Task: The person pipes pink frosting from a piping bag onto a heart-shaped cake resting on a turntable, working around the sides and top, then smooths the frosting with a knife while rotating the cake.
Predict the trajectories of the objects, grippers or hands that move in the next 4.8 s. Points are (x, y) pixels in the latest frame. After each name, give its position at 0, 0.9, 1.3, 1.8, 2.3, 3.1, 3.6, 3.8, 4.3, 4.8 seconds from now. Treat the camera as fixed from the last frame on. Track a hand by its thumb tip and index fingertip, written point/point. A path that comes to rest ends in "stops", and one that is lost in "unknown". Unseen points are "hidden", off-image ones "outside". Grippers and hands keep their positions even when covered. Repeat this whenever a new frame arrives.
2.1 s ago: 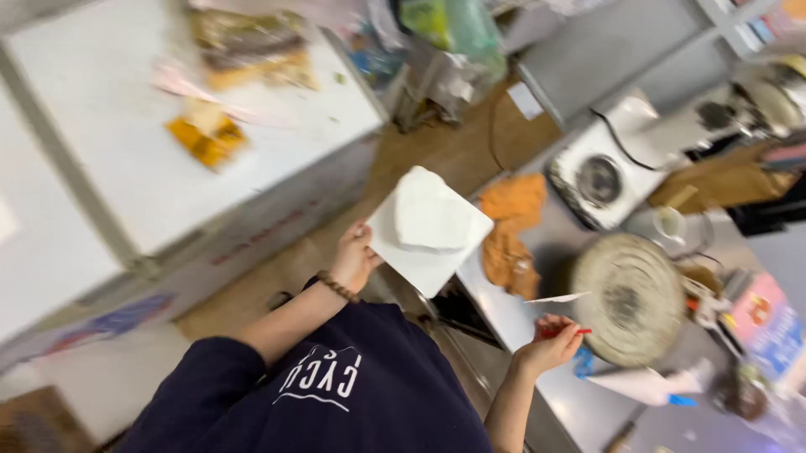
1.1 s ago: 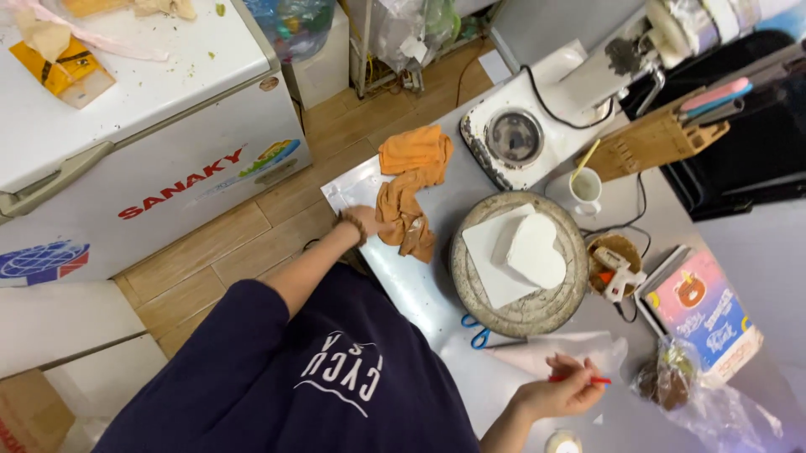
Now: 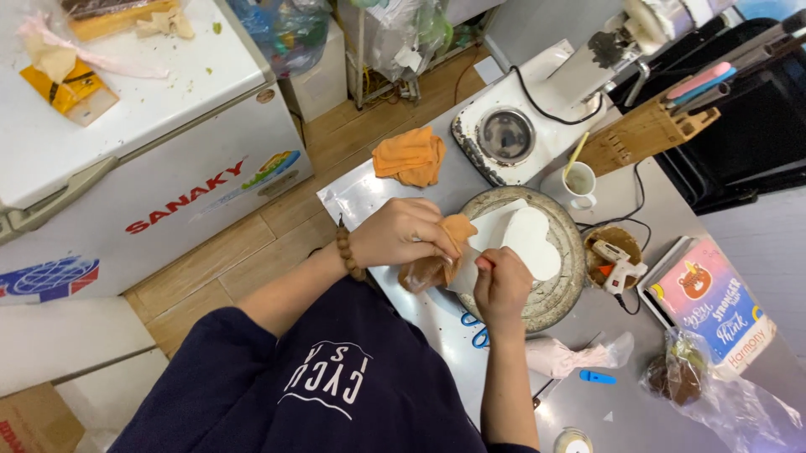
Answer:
round metal cake turntable: (519, 260) (519, 260) (519, 260) (519, 260) (527, 249) (534, 248) (533, 245) (531, 241) stops
crumpled brownish-orange cloth: (437, 254) (445, 238) (440, 236) (406, 217) (397, 218) stops
clear plastic scraper with red edge: (476, 255) hidden hidden (603, 343) (556, 315) (548, 302) (536, 296) (535, 305) (535, 306) (540, 317)
left hand: (445, 263)/(450, 258) (446, 253)/(464, 234) (452, 226)/(433, 216) (408, 263)/(437, 222) (464, 232)/(452, 199) (454, 234)/(442, 223) (453, 249)/(441, 240) (456, 261)/(450, 261) (451, 243)/(442, 235) (453, 243)/(448, 238)
right hand: (478, 252)/(482, 257) (681, 365)/(660, 358) (663, 358)/(641, 354) (612, 337)/(608, 341) (564, 301)/(569, 300) (542, 295)/(548, 294) (527, 297)/(532, 296) (528, 303)/(535, 302) (530, 302)/(535, 302) (532, 316)/(538, 316)

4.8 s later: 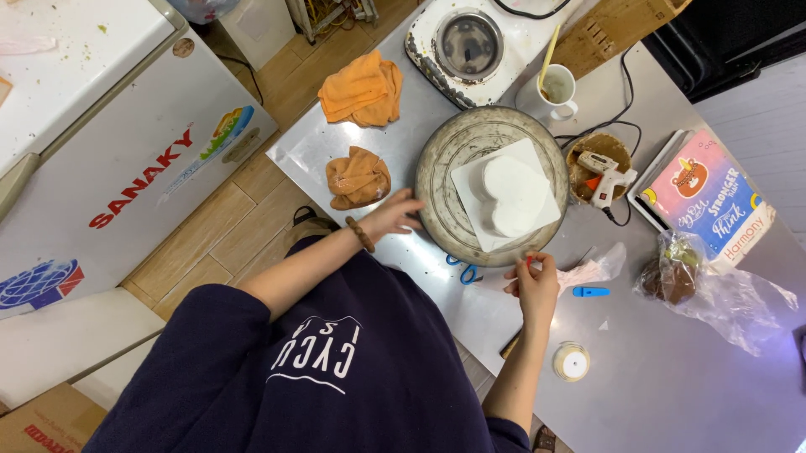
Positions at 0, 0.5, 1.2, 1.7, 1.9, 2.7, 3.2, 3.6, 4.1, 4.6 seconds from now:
white heart-shaped cake on square board: (514, 196) (513, 185) (515, 181) (515, 181) (515, 181) (513, 180) (509, 178) (499, 178) (536, 157) (522, 164)
round metal cake turntable: (491, 185) (489, 191) (490, 192) (491, 194) (493, 192) (492, 194) (490, 191) (489, 190) (526, 172) (520, 180)
clear plastic scraper with red edge: (528, 259) (533, 251) (524, 247) (538, 239) (522, 239) (532, 242) (528, 271) (508, 265) (473, 263) (358, 210)
left hand: (422, 198)/(420, 191) (421, 212)/(424, 216) (417, 212)/(420, 207) (415, 212)/(419, 207) (415, 210)/(418, 205) (426, 232)/(426, 241) (428, 225)/(424, 210) (426, 217)/(426, 204) (447, 203)/(463, 206) (347, 216)/(354, 210)
right hand: (519, 260)/(527, 258) (527, 245)/(534, 244) (518, 244)/(525, 242) (536, 234)/(543, 232) (517, 236)/(522, 235) (527, 236)/(535, 236) (547, 272)/(550, 262) (516, 271)/(523, 254) (470, 262)/(463, 259) (363, 232)/(355, 214)

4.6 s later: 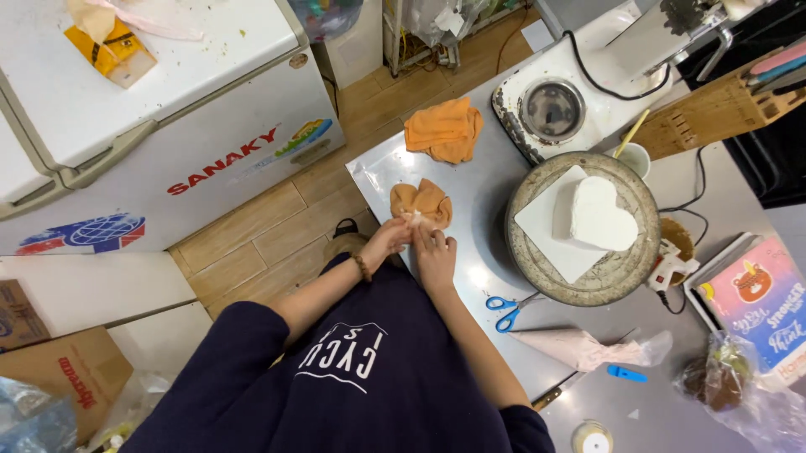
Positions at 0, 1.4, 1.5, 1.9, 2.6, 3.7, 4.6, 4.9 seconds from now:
round metal cake turntable: (583, 229) (576, 228) (577, 227) (581, 227) (588, 215) (588, 212) (585, 213) (588, 218)
crumpled brownish-orange cloth: (421, 204) (427, 175) stops
clear plastic scraper with red edge: (417, 224) (466, 275) stops
piping bag of pink frosting: (574, 349) (663, 450) (666, 446) (734, 436) (609, 299) (617, 299) (641, 315) (631, 317)
left hand: (405, 227)/(411, 223) (510, 228)/(504, 223) (512, 229)/(506, 221) (510, 237)/(507, 229) (515, 247)/(516, 248) (510, 245)/(511, 242) (506, 241)/(508, 239) (503, 230)/(500, 228)
right hand: (419, 245)/(416, 226) outside outside outside (645, 353)/(608, 325) (659, 353)/(620, 326) (695, 391)/(652, 348) (703, 388)/(661, 355)

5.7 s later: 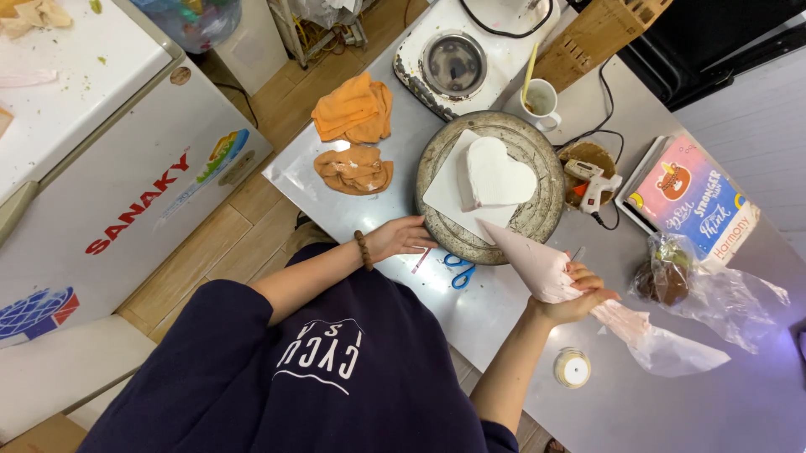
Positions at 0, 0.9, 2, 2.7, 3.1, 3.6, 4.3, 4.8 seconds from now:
white heart-shaped cake on square board: (495, 176) (495, 176) (518, 174) (515, 185) (513, 191) (507, 190) (500, 191) (497, 187)
piping bag of pink frosting: (539, 267) (551, 262) (556, 255) (561, 282) (561, 282) (559, 269) (554, 275) (598, 295)
left hand: (422, 216)/(437, 228) (409, 208)/(423, 215) (375, 173)/(393, 173) (390, 181)/(409, 183) (385, 167)/(403, 169) (383, 171)/(404, 176) (389, 179)/(409, 184) (384, 167)/(405, 169)
right hand: (618, 303)/(580, 290) (629, 302)/(592, 291) (629, 298)/(594, 286) (637, 331)/(600, 316) (641, 328)/(602, 313) (640, 315)/(601, 304) (630, 328)/(593, 311) (659, 364)/(643, 323)

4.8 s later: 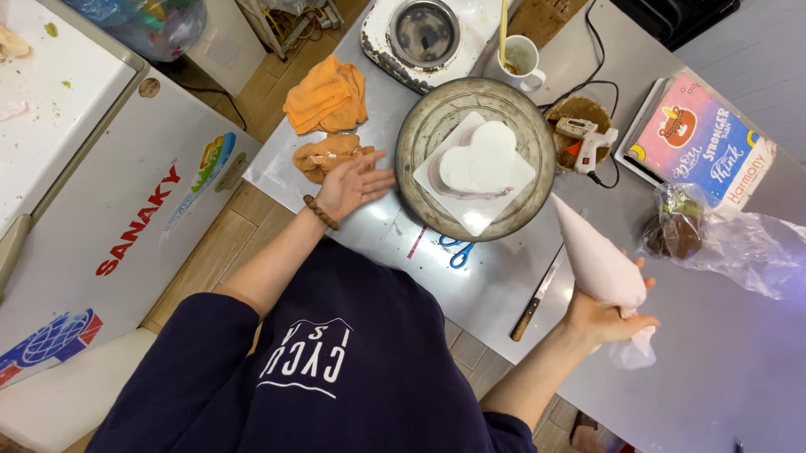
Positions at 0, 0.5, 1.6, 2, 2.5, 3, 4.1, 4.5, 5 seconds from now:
white heart-shaped cake on square board: (480, 164) (476, 151) (482, 147) (482, 147) (482, 143) (497, 144) (493, 163) (480, 161) (483, 153)
piping bag of pink frosting: (601, 263) (606, 287) (529, 227) (538, 227) (558, 237) (559, 225) (569, 240) (576, 262) (590, 271)
left hand: (362, 158)/(387, 156) (401, 175)/(422, 182) (398, 184)/(420, 194) (394, 179)/(419, 193) (338, 138)/(371, 143) (337, 146)/(371, 148) (350, 156)/(381, 161) (359, 163)/(388, 169) (383, 168)/(399, 167)
right hand: (671, 328)/(651, 287) (657, 318)/(635, 289) (602, 253)/(566, 247) (616, 260)/(577, 257) (637, 273)/(598, 271) (634, 262)/(595, 259) (648, 279)/(608, 274) (658, 306)/(616, 296) (645, 304)/(648, 278)

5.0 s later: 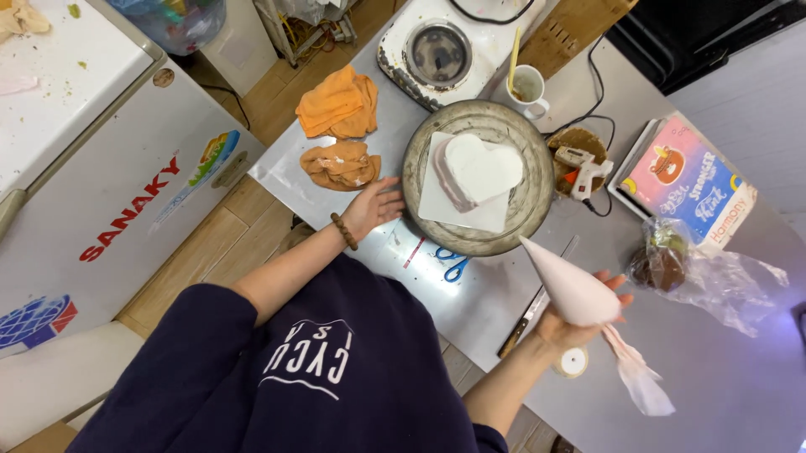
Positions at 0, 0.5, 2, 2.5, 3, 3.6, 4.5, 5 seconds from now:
piping bag of pink frosting: (576, 291) (528, 245) (551, 247) (551, 270) (558, 254) (564, 274) (557, 248) (562, 246)
left hand: (381, 178)/(397, 179) (394, 199)/(402, 202) (359, 171)/(376, 169) (366, 175)/(383, 177) (364, 176)/(382, 180) (387, 178)/(404, 189) (376, 171)/(394, 171) (390, 180)/(403, 185)
right hand: (627, 325)/(631, 300) (600, 275)/(563, 264) (625, 285)/(588, 278) (624, 312)/(587, 304) (634, 294)/(595, 291) (639, 315)/(601, 305) (641, 280)/(599, 281) (647, 281)/(606, 279)

